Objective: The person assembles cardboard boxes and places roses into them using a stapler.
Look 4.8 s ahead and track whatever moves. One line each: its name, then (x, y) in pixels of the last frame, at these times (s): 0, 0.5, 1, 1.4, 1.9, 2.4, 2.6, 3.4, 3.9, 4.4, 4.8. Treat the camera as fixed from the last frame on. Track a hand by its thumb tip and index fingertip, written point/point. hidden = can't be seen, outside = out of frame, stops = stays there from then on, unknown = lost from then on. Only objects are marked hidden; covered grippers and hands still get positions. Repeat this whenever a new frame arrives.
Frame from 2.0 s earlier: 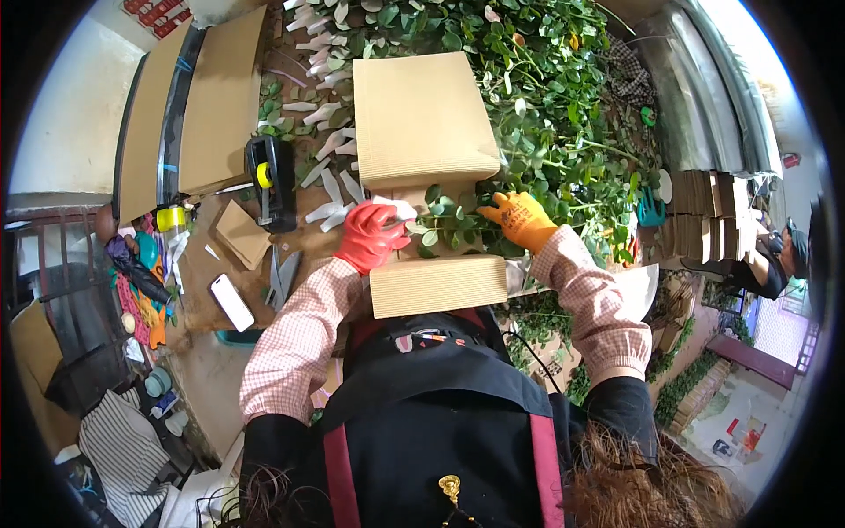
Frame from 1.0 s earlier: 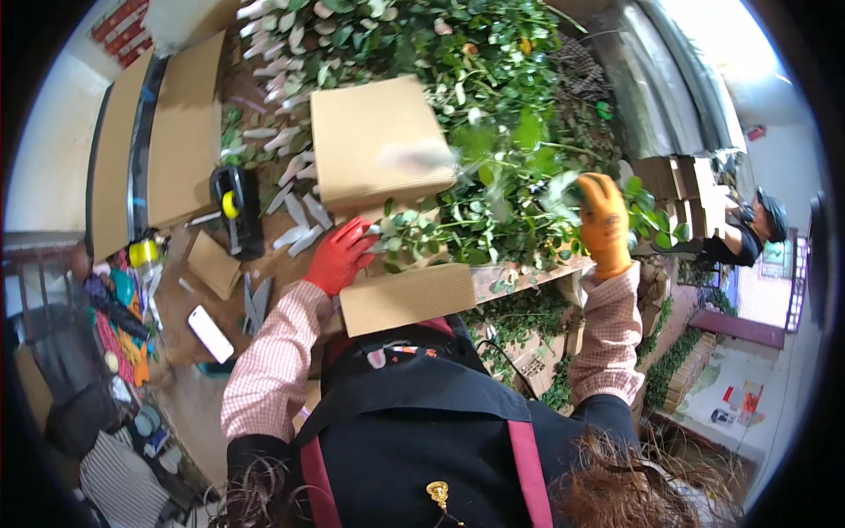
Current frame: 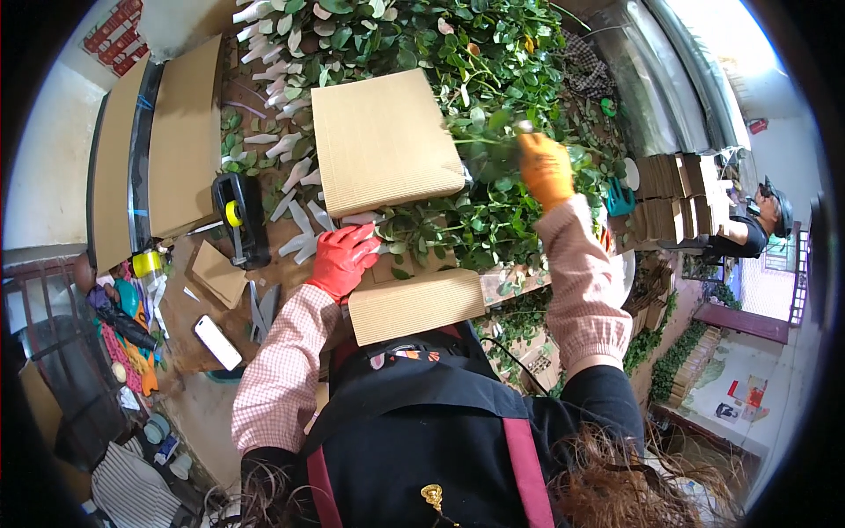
long-stemmed pink rose: (508, 143) (592, 76) (461, 253) (452, 251) (455, 248) (455, 248) (455, 248) hidden hidden hidden hidden
long-stemmed pink rose: hidden hidden hidden hidden hidden (621, 170) (556, 213) (430, 261) (416, 272) (408, 276) (408, 276)
white mesh bud sleeve: hidden hidden hidden hidden hidden (561, 115) (479, 182) (383, 273) (370, 283) hidden hidden
white mesh bud sleeve: hidden (509, 21) (377, 253) (369, 266) hidden hidden hidden hidden (368, 268) (372, 267) hidden
left hand: (373, 258)/(376, 243) (372, 256)/(376, 240) (367, 255)/(375, 230) (368, 257)/(376, 238) (372, 271)/(376, 242) (374, 271)/(378, 241) (375, 271)/(377, 239) (377, 266)/(382, 239) (344, 289)/(334, 283) (352, 276)/(348, 276) (331, 268)/(322, 268)
right hand: (526, 158)/(519, 140) (625, 126)/(621, 99) (493, 264)/(475, 247) (480, 260)/(468, 247) (504, 197)/(500, 181) (642, 195)/(637, 173) (586, 236)/(573, 214) (412, 274)/(406, 263) (411, 280)/(406, 275) (407, 268)/(402, 262) (407, 262)/(400, 253)

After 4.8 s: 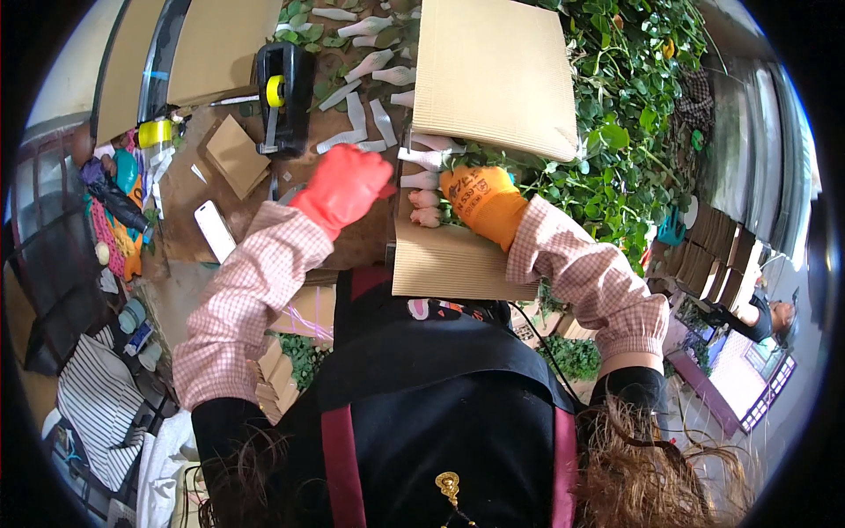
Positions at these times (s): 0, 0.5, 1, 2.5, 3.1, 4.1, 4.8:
long-stemmed pink rose: (456, 220) (456, 220) (456, 220) (456, 219) (458, 221) (458, 221) (482, 221)
white mesh bud sleeve: (419, 180) (368, 139) hidden hidden hidden hidden hidden
white mesh bud sleeve: (424, 158) (424, 158) (361, 152) hidden hidden hidden hidden
left hand: (375, 183)/(365, 180) (357, 161)/(357, 160) (371, 147)/(359, 149) (423, 191)/(444, 181) (424, 219)/(456, 207) (365, 228)/(383, 216) (425, 205)/(447, 197)
right hand: (463, 205)/(458, 191) (453, 189)/(452, 180) (458, 173)/(459, 163) (456, 226)/(452, 212) (462, 212)/(457, 193) (459, 212)/(455, 192) (481, 233)/(466, 209)

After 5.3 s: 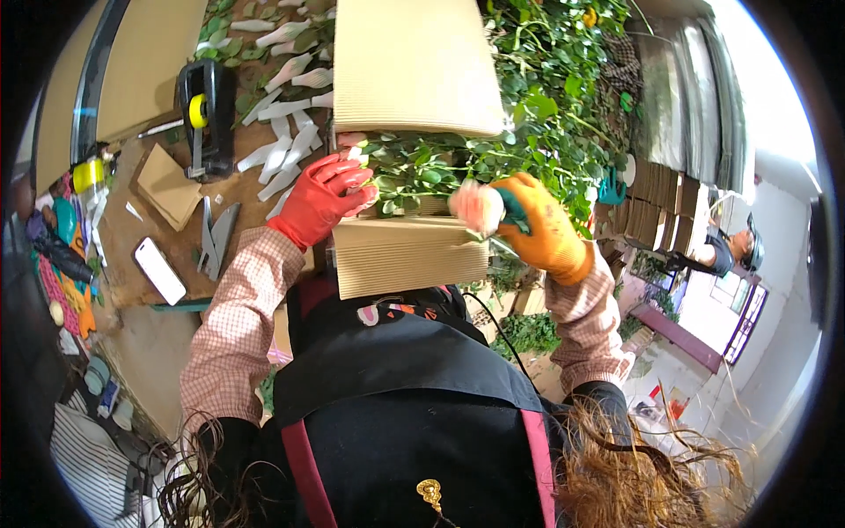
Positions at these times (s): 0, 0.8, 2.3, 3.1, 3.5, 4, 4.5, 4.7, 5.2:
long-stemmed pink rose: (508, 211) (534, 101) hidden hidden hidden hidden hidden hidden hidden
white mesh bud sleeve: hidden hidden (357, 213) (275, 197) stops
left hand: (358, 201)/(374, 190) (354, 203)/(367, 188) (341, 207)/(341, 195) (356, 229)/(360, 218) (347, 226)/(378, 206) (349, 221)/(376, 197) (349, 220)/(375, 196) (351, 219)/(376, 193) (355, 218)/(379, 189)
right hand: (498, 221)/(493, 194) (490, 99)/(497, 78) (401, 214)/(395, 209) (403, 216)/(396, 210) (402, 203)/(394, 189) (403, 204)/(389, 184) (394, 189)/(387, 176) (391, 192)/(382, 174) (390, 174)/(381, 156)

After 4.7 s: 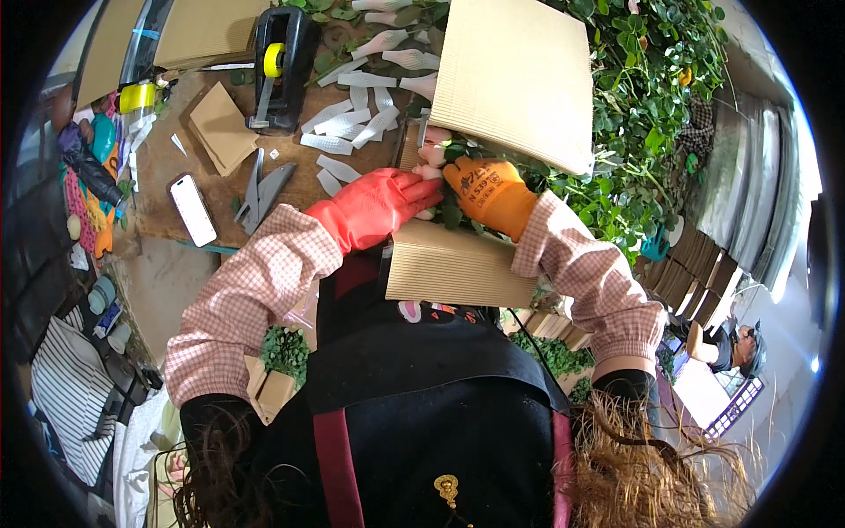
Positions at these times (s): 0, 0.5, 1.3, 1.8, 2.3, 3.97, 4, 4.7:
large folded corrugated cardboard wrap: (510, 100) (510, 100) (510, 100) (521, 186) (473, 196) (493, 150) (488, 147) (450, 226)
small cardboard square: (223, 127) (223, 127) (223, 127) (223, 127) (223, 127) (235, 118) (231, 121) (223, 92)
left hand: (410, 212)/(442, 192) (414, 211)/(447, 189) (426, 199)/(442, 166) (427, 199)/(450, 168) (377, 183)/(405, 167) (425, 159)/(431, 132) (427, 159)/(434, 132) (411, 233)/(435, 222)
right hand: (456, 194)/(451, 174) (459, 176)/(455, 155) (559, 160)/(570, 139) (622, 178)/(576, 153) (463, 208)/(474, 152) (239, 123)/(251, 67) (238, 121)/(249, 68) (263, 89)/(271, 70)

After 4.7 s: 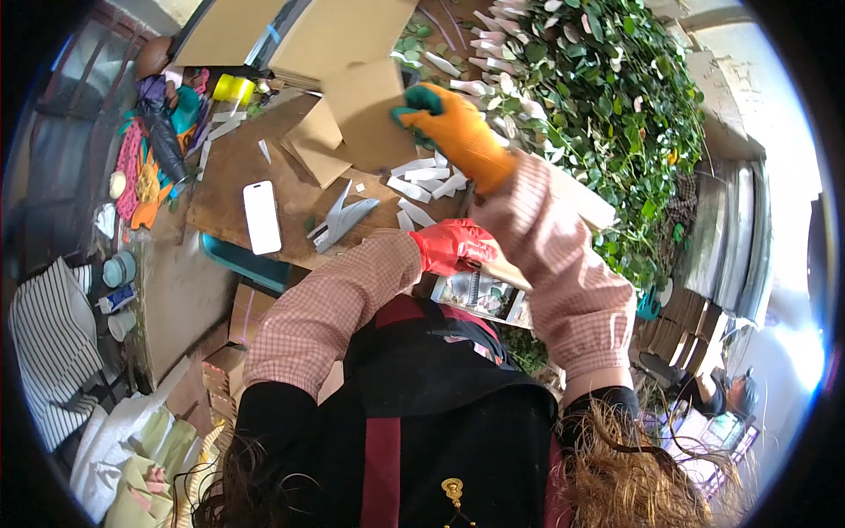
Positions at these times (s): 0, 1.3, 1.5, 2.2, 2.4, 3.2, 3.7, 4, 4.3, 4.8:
large folded corrugated cardboard wrap: (508, 264) (519, 255) (514, 254) (539, 238) stops
small cardboard square: (370, 114) (517, 228) (516, 229) (531, 220) stops
long-stemmed pink rose: hidden hidden hidden (613, 205) (674, 183) (563, 260) stops
long-stemmed pink rose: hidden hidden hidden hidden hidden (591, 161) (596, 168) (622, 157) (682, 205) (707, 270)
left hand: (471, 272)/(492, 263) (482, 260)/(505, 240) (475, 256)/(501, 238) (482, 246)/(500, 239) (484, 243)/(503, 235) (490, 254)/(510, 224) (488, 256)/(510, 227) (481, 260)/(503, 230) (479, 259)/(500, 227) (479, 249)/(497, 227)
right hand: (401, 124)/(403, 113) (515, 244)/(524, 237) (516, 299)/(522, 277) (596, 218)/(595, 203) (651, 223)/(660, 202) (584, 281)/(577, 266) (592, 188)/(598, 172) (626, 186)/(629, 168) (673, 223)/(683, 201) (680, 240)/(694, 231)

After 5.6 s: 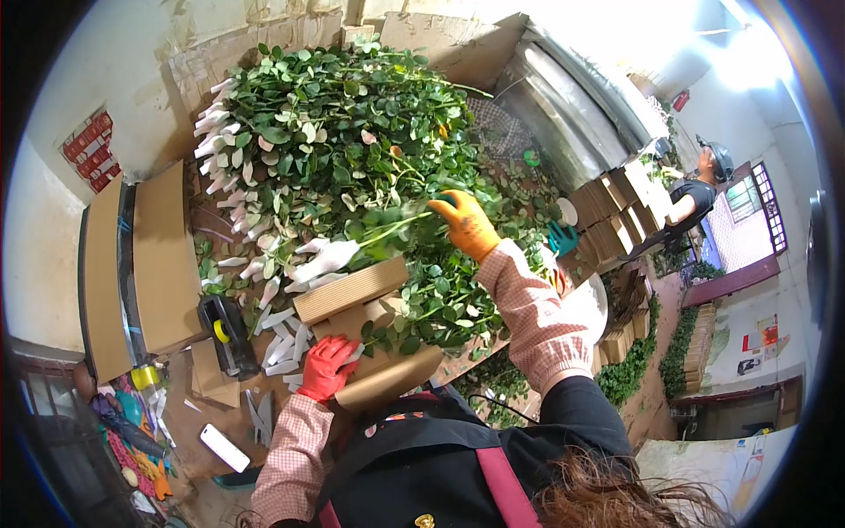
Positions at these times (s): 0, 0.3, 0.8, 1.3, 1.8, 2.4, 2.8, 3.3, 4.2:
long-stemmed pink rose: (409, 222) (361, 268) (394, 300) (428, 246) (420, 301) (404, 313) stops
long-stemmed pink rose: hidden hidden hidden hidden hidden (379, 232) (400, 221) (416, 282) (416, 301)
long-stemmed pink rose: hidden hidden hidden hidden hidden hidden hidden (416, 239) (435, 237)
right hand: (450, 220)/(431, 202) (396, 256)/(378, 252) (422, 271)/(403, 266) (461, 238)/(445, 224) (456, 292)/(439, 287) (394, 244)/(378, 235) (453, 220)/(429, 206) (453, 273)/(433, 267) (446, 239)/(432, 228)

